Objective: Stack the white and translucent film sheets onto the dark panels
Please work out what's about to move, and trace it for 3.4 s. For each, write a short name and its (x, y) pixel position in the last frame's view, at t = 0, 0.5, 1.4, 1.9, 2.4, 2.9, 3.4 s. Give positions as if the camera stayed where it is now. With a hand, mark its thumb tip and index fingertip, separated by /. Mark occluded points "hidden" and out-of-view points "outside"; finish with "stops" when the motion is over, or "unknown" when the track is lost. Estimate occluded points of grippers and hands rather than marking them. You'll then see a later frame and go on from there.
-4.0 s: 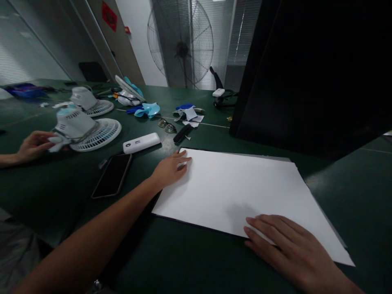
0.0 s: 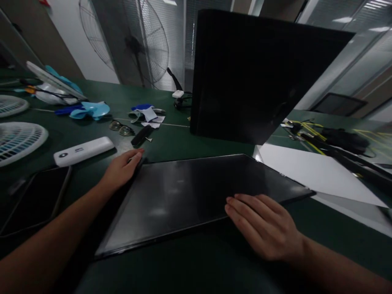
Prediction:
dark flat panel: (199, 193) (195, 184) (192, 175) stops
white film sheet: (318, 173) (318, 173) (318, 173) (318, 173) (320, 172) (321, 171) (245, 172)
left hand: (140, 154)/(143, 152) (152, 168)/(150, 155) (159, 171)/(155, 156) (156, 171)/(154, 158) stops
right hand: (236, 216)/(227, 210) (204, 227)/(196, 194) (238, 173)/(240, 159) (265, 165)/(281, 157) unknown

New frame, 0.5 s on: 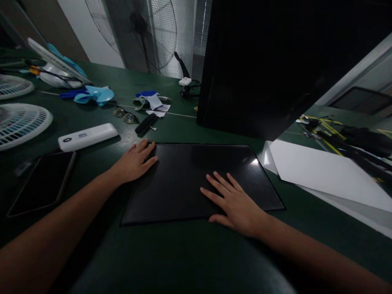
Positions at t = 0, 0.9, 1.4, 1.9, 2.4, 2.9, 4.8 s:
dark flat panel: (199, 178) (197, 169) (194, 169) (194, 169) (194, 169) (194, 169) hidden
white film sheet: (325, 171) (325, 171) (325, 171) (334, 173) (344, 174) (259, 170) (188, 167)
left hand: (156, 158)/(154, 145) (163, 163)/(160, 146) (160, 162)/(158, 149) (160, 162)/(158, 149) stops
right hand: (208, 222)/(200, 189) (246, 169)/(248, 155) (275, 163)/(294, 155) unknown

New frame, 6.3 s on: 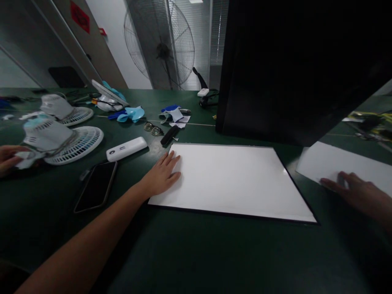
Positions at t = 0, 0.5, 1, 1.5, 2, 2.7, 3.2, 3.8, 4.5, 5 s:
translucent film sheet: (349, 170) (330, 184) (314, 195) (245, 184) (232, 189) (220, 176) (220, 178) (220, 178) hidden hidden
translucent film sheet: hidden hidden (369, 181) (369, 181) (369, 181) (369, 181) (369, 181) (366, 201) (256, 172) (238, 182)
left hand: (180, 173)/(180, 158) (180, 174)/(178, 157) (182, 174)/(178, 157) (173, 159)/(176, 155) (171, 154)/(176, 158) (177, 163)/(177, 158) (182, 169)/(179, 158) (181, 168)/(178, 157) (176, 160)/(178, 158) (168, 153)/(176, 156)

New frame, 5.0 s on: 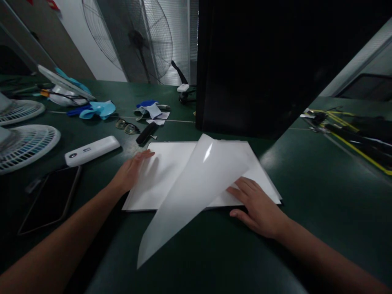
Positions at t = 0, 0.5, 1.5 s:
translucent film sheet: (205, 178) (209, 170) (199, 171)
left hand: (142, 153)/(153, 156) (123, 149)/(148, 146) (157, 185)/(176, 172)
right hand: (230, 210)/(226, 186) (234, 194)/(233, 180) (224, 209)/(220, 182)

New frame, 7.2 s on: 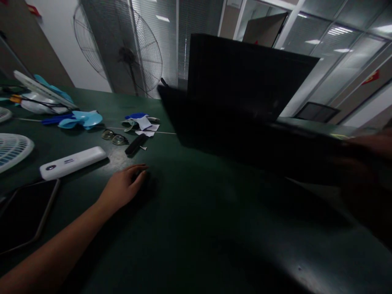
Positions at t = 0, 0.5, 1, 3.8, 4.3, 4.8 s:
dark flat panel: hidden (181, 212) (181, 203) (190, 197) stops
white film sheet: hidden (307, 197) (307, 197) hidden hidden (225, 191)
left hand: (146, 172)/(147, 168) (126, 159)/(129, 167) (139, 178)/(137, 168) (150, 187)/(150, 169) (150, 187)/(150, 169) (151, 179)/(151, 168)

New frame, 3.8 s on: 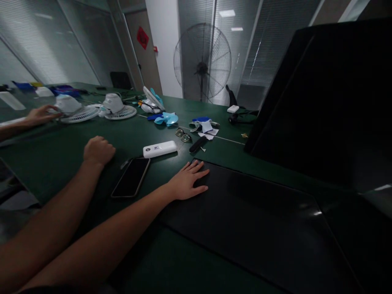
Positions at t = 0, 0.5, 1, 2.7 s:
white film sheet: hidden hidden (324, 248) (266, 226)
left hand: (207, 190)/(209, 171) (208, 190)/(209, 171) (211, 182)/(209, 170) (207, 190)/(208, 173)

